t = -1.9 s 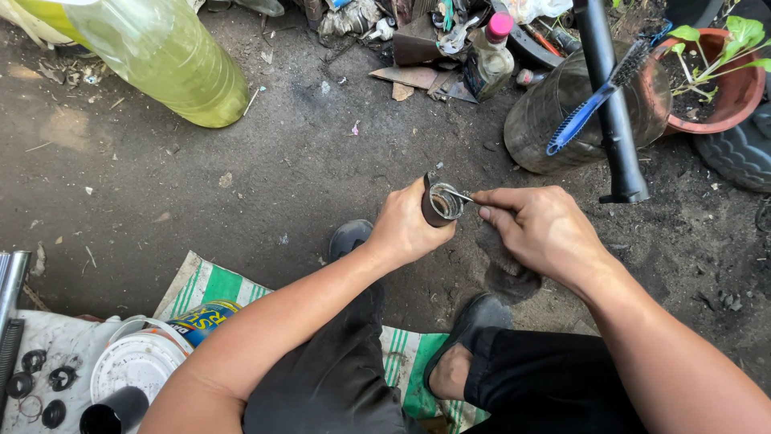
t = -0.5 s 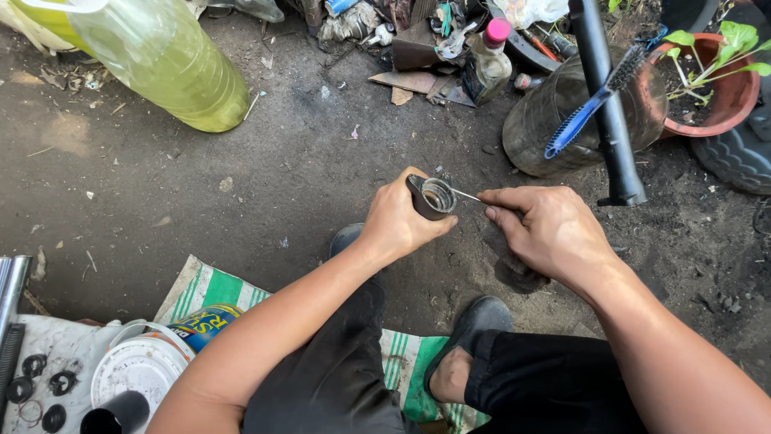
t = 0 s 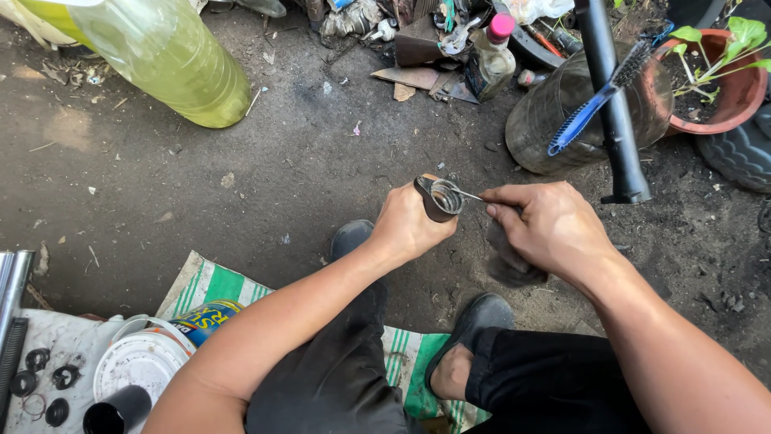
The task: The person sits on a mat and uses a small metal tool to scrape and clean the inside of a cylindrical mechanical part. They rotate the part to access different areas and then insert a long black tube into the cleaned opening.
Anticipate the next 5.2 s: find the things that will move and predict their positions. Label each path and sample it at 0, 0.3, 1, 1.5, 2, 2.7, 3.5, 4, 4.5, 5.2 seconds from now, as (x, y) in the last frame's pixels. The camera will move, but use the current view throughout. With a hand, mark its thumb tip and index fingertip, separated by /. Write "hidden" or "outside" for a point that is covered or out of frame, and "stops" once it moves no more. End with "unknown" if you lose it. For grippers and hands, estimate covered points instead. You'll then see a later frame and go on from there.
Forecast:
small metal hook pick with orange handle: (479, 199) (474, 193) (478, 195) (480, 201) (491, 211) (487, 210) (478, 197) stops
dirty gray rag: (512, 258) (502, 249) (504, 250) (503, 247) (544, 291) (524, 273) (510, 266) (502, 256) (493, 237) (494, 242)
left hand: (454, 215)/(446, 193) (453, 213)/(445, 191) (455, 216)/(447, 196) (455, 221)/(450, 197) (458, 219)/(452, 198) (456, 218)/(453, 194) (452, 221)/(436, 202) (449, 223)/(435, 206) (447, 228)/(436, 211) (444, 232)/(436, 215)
right hand: (495, 210)/(483, 201) (491, 203)/(477, 194) (493, 205)/(480, 193) (498, 209)/(483, 203) (513, 223)/(499, 215) (511, 219)/(499, 218) (494, 206)/(480, 195) stops

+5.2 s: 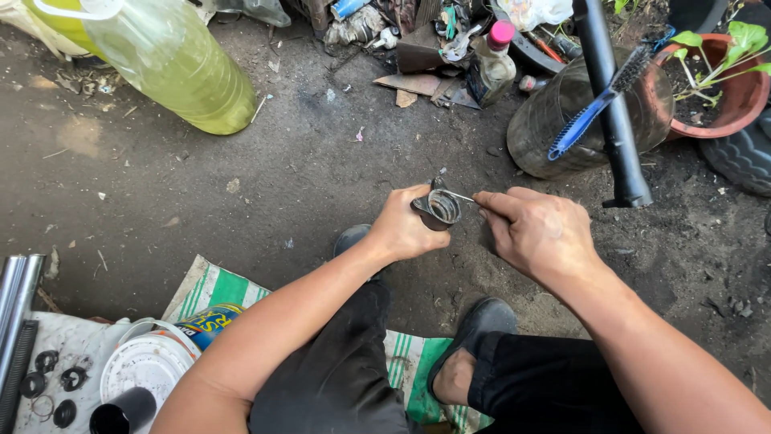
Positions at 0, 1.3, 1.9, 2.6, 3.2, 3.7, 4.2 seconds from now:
black metal fork tube with flanged opening: (438, 209) (435, 209) (437, 207) (429, 195) (436, 198) stops
dirty gray rag: (494, 245) (497, 247) (521, 275) (491, 238) (487, 237) (507, 260) (494, 237)
left hand: (444, 235)/(437, 218) (442, 236)/(436, 216) (444, 221)/(432, 204) (443, 214)/(427, 204) (445, 220)/(434, 208) (449, 217)/(436, 205) (449, 215)/(437, 202)
right hand: (491, 212)/(477, 199) (497, 214)/(479, 202) (505, 219)/(491, 209) (491, 212)/(476, 199) (487, 211)/(473, 195) (502, 216)/(488, 202) (494, 207)/(480, 193)

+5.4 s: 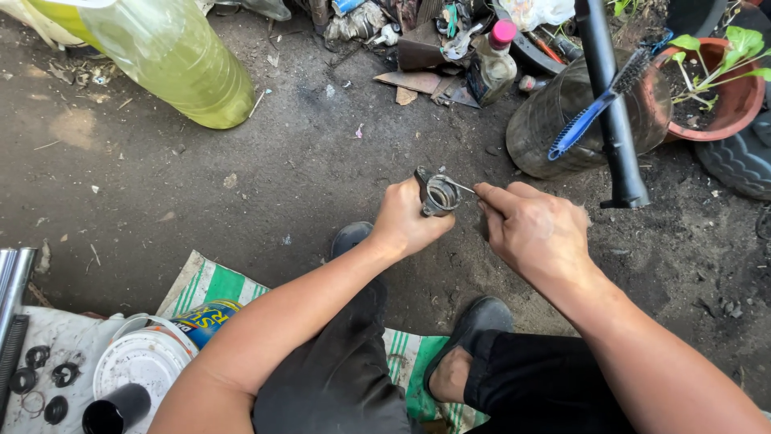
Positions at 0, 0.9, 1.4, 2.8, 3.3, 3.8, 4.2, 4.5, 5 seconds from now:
black metal fork tube with flanged opening: (438, 195) (432, 195) (431, 196) (433, 197) (434, 195) (417, 178) (418, 183) (409, 181) (433, 180)
small metal hook pick with orange handle: (475, 192) (469, 190) (470, 193) (479, 196) (481, 193) (512, 181) (530, 225) (530, 225) (504, 130)
dirty gray rag: (485, 229) hidden hidden hidden (517, 268) (512, 237) (553, 276) (548, 282) (491, 194)
left hand: (448, 216)/(435, 202) (444, 219)/(434, 206) (441, 219)/(431, 206) (444, 220)/(431, 207) (446, 216)/(433, 204) (446, 193)/(424, 174) (441, 198)/(410, 175) (422, 199)/(416, 176) (459, 206)/(445, 171)
right hand: (489, 205)/(477, 189) (482, 200)/(470, 190) (484, 204)/(472, 192) (490, 209)/(479, 198) (497, 204)/(483, 194) (520, 201)/(513, 176) (543, 249)/(530, 217) (542, 242)/(527, 219) (504, 148)/(502, 126)

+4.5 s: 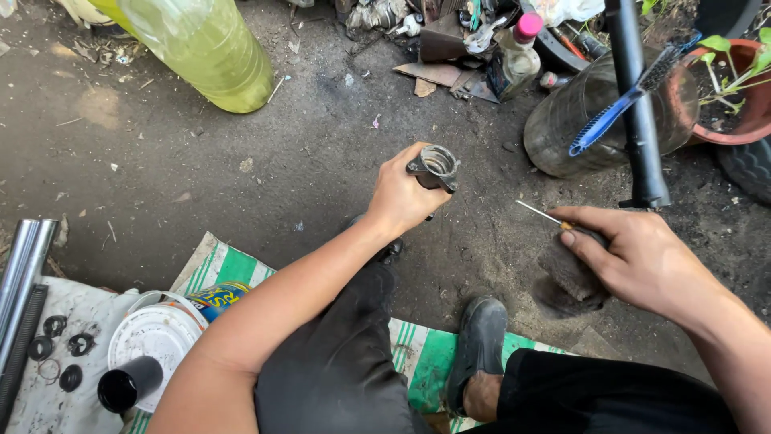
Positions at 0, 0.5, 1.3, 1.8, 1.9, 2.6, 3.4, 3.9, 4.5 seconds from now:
black metal fork tube with flanged opening: (432, 171) (458, 170) (266, 21) (271, 47) (299, 59) (472, 131) (489, 126) (502, 107) (529, 133)
small metal hook pick with orange handle: (554, 219) (532, 123) (599, 135) (556, 111) (552, 93) hidden hidden hidden hidden
dirty gray rag: (570, 277) (514, 188) (590, 209) (541, 196) (526, 199) (496, 211) (458, 226) (470, 226) (509, 230)
left hand: (445, 189)/(440, 166) (483, 197)/(471, 162) (369, 126)/(367, 133) (347, 158)/(358, 162) (348, 161)/(356, 166) (421, 224)/(410, 231) (340, 94)/(353, 59) (322, 110)/(347, 67) (382, 155)/(399, 91)
right hand: (566, 237)/(551, 214) (531, 142)/(530, 120) (600, 153)/(591, 135) (561, 143)/(534, 126) (528, 150)/(522, 112) (450, 169)/(485, 123) (429, 169)/(453, 158) (457, 140)/(474, 121) (473, 167)/(503, 152)

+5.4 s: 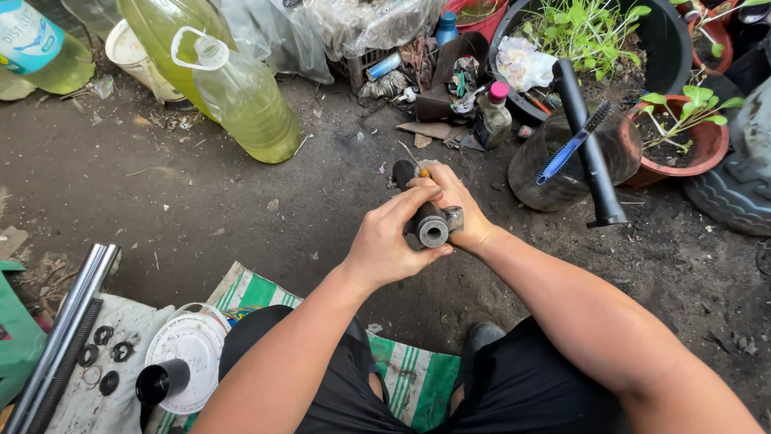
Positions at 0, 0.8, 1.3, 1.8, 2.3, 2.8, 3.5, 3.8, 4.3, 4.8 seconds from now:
black metal fork tube with flanged opening: (424, 215) (424, 211) (413, 220) (414, 238) (414, 255) (438, 216) (365, 169) (361, 166) (348, 164) (391, 172)
small metal hook pick with orange handle: (419, 168) (400, 172) hidden hidden hidden hidden (506, 180) (473, 221) (445, 230) (477, 195)
dirty gray rag: hidden hidden (443, 265) (446, 274) (442, 285) (459, 247) (500, 246) (479, 288) (447, 285) (448, 270)
left hand: (450, 247)/(438, 189) (439, 228)/(427, 177) (430, 208)/(408, 156) (433, 198)/(403, 155) (435, 193)/(386, 150) (466, 260)/(430, 245) (372, 147)/(370, 158) (354, 130)/(370, 151) (339, 141)/(343, 147) (388, 150)/(393, 162)
right hand: (409, 206)/(409, 185) (401, 231)/(405, 203) (399, 240)/(406, 215) (396, 248)/(404, 228) (399, 253)/(400, 243) (426, 173)/(437, 191) (506, 204)/(504, 177) (481, 239)/(466, 222) (451, 242)/(440, 224) (463, 212)/(468, 175)

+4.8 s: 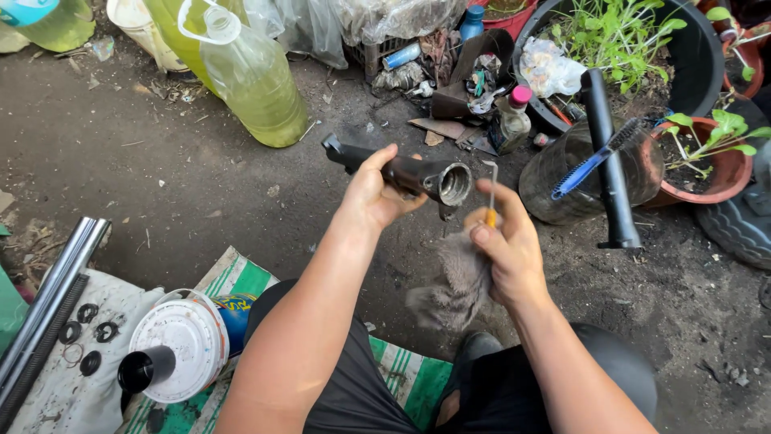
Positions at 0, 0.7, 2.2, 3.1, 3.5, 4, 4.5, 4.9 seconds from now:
black metal fork tube with flanged opening: (400, 171) (455, 210) (461, 227) (462, 229) (463, 230) (454, 232) (442, 201) (432, 181)
small metal hook pick with orange handle: (492, 207) (499, 197) (504, 242) (499, 236) (499, 238) (488, 233) (480, 206) (460, 183)
dirty gray rag: (453, 283) (461, 273) (503, 296) (501, 275) (505, 271) (493, 265) (496, 260) (478, 240)
left hand: (399, 147)/(403, 160) (429, 233)/(421, 238) (469, 242)/(476, 205) (465, 239)/(474, 206) (463, 240)/(473, 207) (458, 247)/(471, 223) (443, 222)/(459, 189) (445, 203)/(449, 166)
right hand: (476, 225)/(483, 185) (448, 231)/(469, 188) (509, 250)/(491, 228) (507, 250)/(503, 244) (510, 251)/(505, 244) (497, 243)/(492, 235) (490, 218)/(484, 212) (470, 194)/(460, 183)

